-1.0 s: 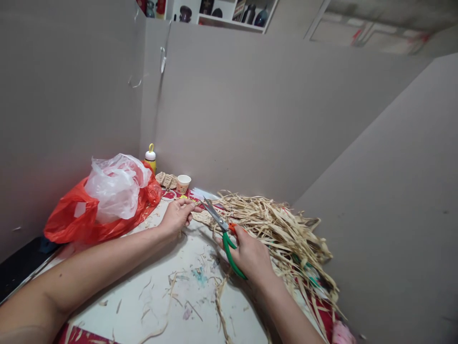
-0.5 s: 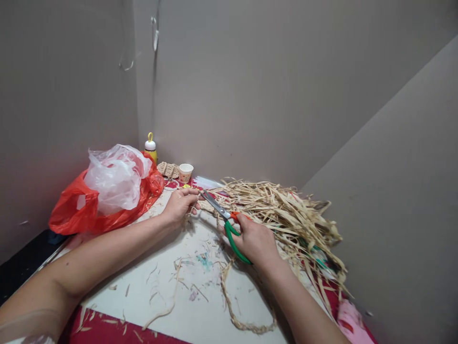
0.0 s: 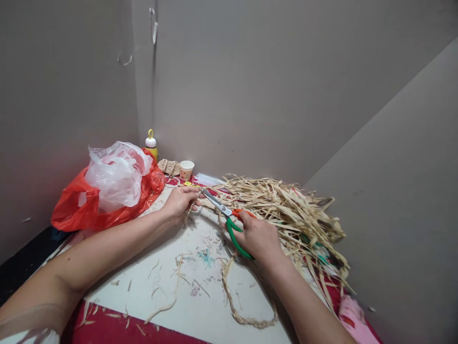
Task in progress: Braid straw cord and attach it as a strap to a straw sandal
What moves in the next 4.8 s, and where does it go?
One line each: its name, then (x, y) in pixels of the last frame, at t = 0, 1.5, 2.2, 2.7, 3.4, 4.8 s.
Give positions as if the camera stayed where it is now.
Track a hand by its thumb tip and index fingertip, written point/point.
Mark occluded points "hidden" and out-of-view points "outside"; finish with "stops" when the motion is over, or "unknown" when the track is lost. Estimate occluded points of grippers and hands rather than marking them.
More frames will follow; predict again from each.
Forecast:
scissors with green and orange handles: (228, 216) (254, 207) (306, 203) (256, 210) (251, 211) (246, 219)
long braided straw cord: (198, 195) (221, 207) (242, 215) (223, 213) (224, 220) (221, 218)
left hand: (201, 196)/(201, 192) (218, 209)/(216, 207) (219, 227)/(221, 229) (217, 218)/(218, 216) (222, 228)/(225, 227) (226, 215)/(218, 217)
right hand: (225, 223)/(237, 218) (242, 205)/(240, 208) (272, 199)/(281, 198) (237, 210)/(240, 214) (228, 216)/(234, 212) (221, 221)/(231, 219)

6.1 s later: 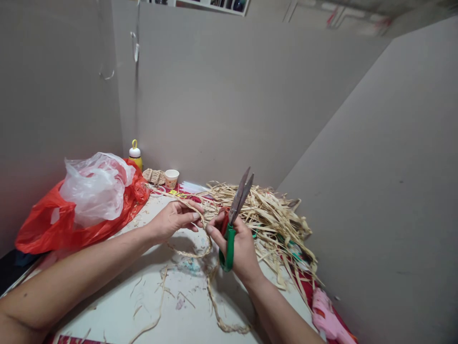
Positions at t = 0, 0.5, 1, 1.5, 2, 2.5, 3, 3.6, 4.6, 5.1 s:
scissors with green and orange handles: (231, 221) (223, 224) (215, 228) (216, 230) (226, 225) (220, 227) (220, 225) (220, 228) stops
long braided straw cord: (203, 222) (192, 205) (187, 203) stops
left hand: (203, 217)/(203, 214) (188, 200)/(190, 196) (185, 197)/(187, 196) (187, 198)/(187, 197) (186, 197)/(187, 193) (188, 198)/(187, 193) stops
right hand: (208, 226)/(216, 224) (211, 229)/(220, 225) (210, 234)/(219, 231) (211, 234)/(223, 235) (216, 228)/(230, 232) (214, 230)/(221, 225) (215, 231)/(224, 229) (214, 232)/(222, 229) (214, 232)/(221, 228) (214, 233)/(224, 232)

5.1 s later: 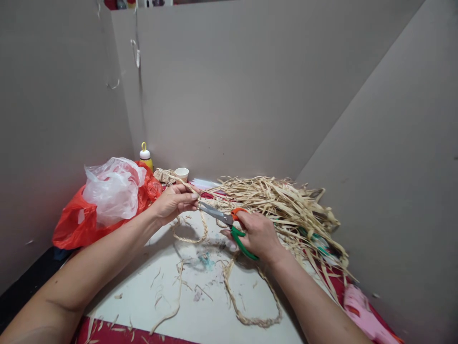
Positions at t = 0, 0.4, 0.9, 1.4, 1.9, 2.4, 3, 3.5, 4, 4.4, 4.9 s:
scissors with green and orange handles: (232, 224) (232, 222) (232, 219) (225, 223) (229, 222) (230, 220) (233, 236) stops
long braided straw cord: (199, 201) (197, 200) (192, 193) (197, 198) (197, 198) (191, 205) (220, 220) (254, 212) (268, 205) (272, 206) (215, 214)
left hand: (199, 197)/(198, 192) (197, 195)/(196, 191) (191, 187)/(190, 184) (196, 191)/(194, 189) (196, 192)/(194, 190) (200, 195)/(197, 201) (226, 236)/(215, 241) (224, 229)/(220, 242) unknown
right hand: (227, 227)/(238, 227) (228, 226)/(241, 229) (228, 226)/(236, 223) (221, 230)/(229, 227) (225, 226)/(236, 227) (236, 223)/(241, 225) (232, 204)/(223, 214) (309, 182)/(293, 191) (371, 176)/(349, 190) (372, 185)/(363, 197) (238, 210)/(259, 178)

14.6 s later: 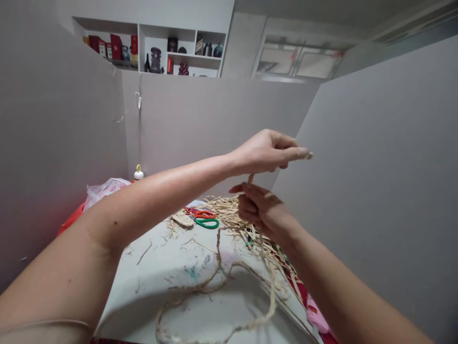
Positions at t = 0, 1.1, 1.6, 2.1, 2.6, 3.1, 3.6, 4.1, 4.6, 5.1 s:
scissors with green and orange handles: (202, 218) (202, 218) (202, 218) (202, 218) (203, 222) (208, 219) (237, 214) (243, 215) stops
long braided straw cord: (258, 229) (280, 261) stops
woven straw sandal: (182, 219) (179, 198) (184, 189) (181, 200) (179, 215) (177, 229) (183, 233) (195, 213) (194, 217) (194, 224)
left hand: (310, 150)/(295, 162) (174, 193)/(172, 190) (176, 182)/(177, 183) (174, 191)/(175, 190) (172, 204)/(176, 200) (177, 217)/(183, 212) (182, 223)/(190, 217) (186, 224)/(189, 209) (192, 217)/(194, 212) (196, 221)/(196, 226)
right hand: (244, 182)/(234, 190) (187, 257)/(186, 250) (158, 236)/(154, 229) (184, 226)/(180, 224) (207, 226)/(209, 221) (215, 224)/(209, 211) (237, 214)/(235, 210) (204, 203)/(203, 206) (204, 207)/(203, 208) (201, 212)/(199, 210)

